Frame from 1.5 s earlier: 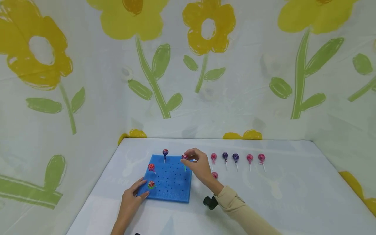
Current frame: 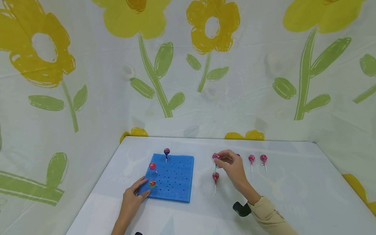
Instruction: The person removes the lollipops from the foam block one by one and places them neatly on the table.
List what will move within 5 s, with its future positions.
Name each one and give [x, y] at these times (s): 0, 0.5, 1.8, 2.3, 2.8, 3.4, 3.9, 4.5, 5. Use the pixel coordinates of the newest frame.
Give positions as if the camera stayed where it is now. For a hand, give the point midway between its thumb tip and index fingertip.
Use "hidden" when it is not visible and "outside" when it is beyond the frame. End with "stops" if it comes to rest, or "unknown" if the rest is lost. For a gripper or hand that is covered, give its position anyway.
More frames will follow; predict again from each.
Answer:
purple lollipop with green stick: [216, 159] [222, 160] [229, 174] [230, 176] stops
right hand: [215, 157] [220, 159] [227, 170] [227, 173] [226, 177] [225, 177] [227, 170] [213, 162] [199, 156]

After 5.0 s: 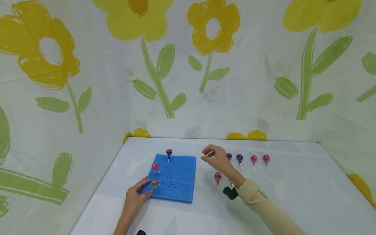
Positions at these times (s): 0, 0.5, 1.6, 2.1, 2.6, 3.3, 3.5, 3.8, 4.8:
purple lollipop with white stick: [169, 152] [169, 152] [169, 152] [167, 153] [168, 150] [185, 144] [191, 143] [198, 144] [224, 154]
right hand: [201, 156] [188, 150] [167, 152] [164, 154] [165, 150] [183, 143] [189, 142] [195, 142] [222, 153]

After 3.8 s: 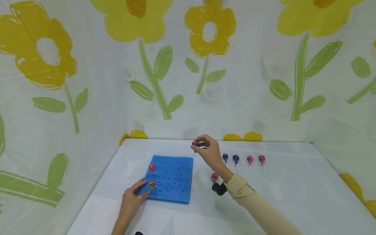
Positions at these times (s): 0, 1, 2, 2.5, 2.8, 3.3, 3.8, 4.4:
purple lollipop with white stick: [195, 144] [221, 154] [239, 167] [241, 176] [239, 177] stops
right hand: [192, 143] [218, 153] [236, 166] [238, 173] [236, 177] stops

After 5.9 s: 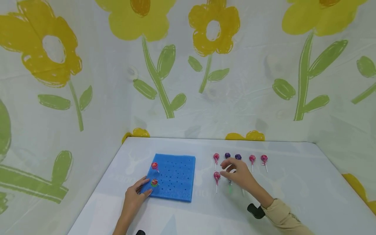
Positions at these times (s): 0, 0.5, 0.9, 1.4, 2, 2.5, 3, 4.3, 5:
green and red lollipop: [154, 183] [154, 183] [154, 183] [154, 183] [154, 183] [154, 183] [154, 182] [163, 171] [183, 167]
right hand: [220, 171] [198, 172] [184, 174] [171, 176] [162, 178] [152, 183] [149, 184] [158, 173] [179, 168]

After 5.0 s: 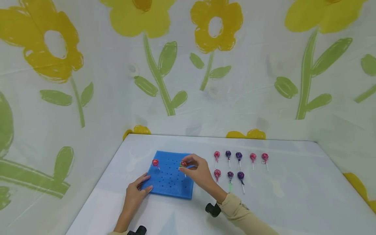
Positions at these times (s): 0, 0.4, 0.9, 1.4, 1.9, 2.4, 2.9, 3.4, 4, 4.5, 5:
green and red lollipop: [183, 164] [194, 160] [207, 160] [220, 160] [232, 160] [243, 160] [250, 163] [256, 168] [257, 176] stops
right hand: [180, 166] [190, 163] [204, 160] [218, 161] [230, 161] [239, 161] [247, 163] [251, 167] [254, 175] stops

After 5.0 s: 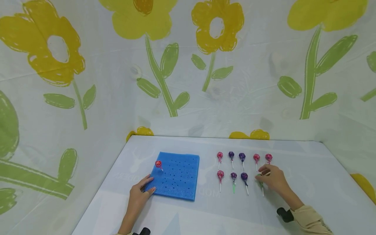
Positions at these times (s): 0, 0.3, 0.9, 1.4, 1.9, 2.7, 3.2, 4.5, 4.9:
right hand: [258, 176] [258, 174] [240, 166] [217, 164] [200, 163] [178, 164] [165, 164] [153, 166] [155, 160]

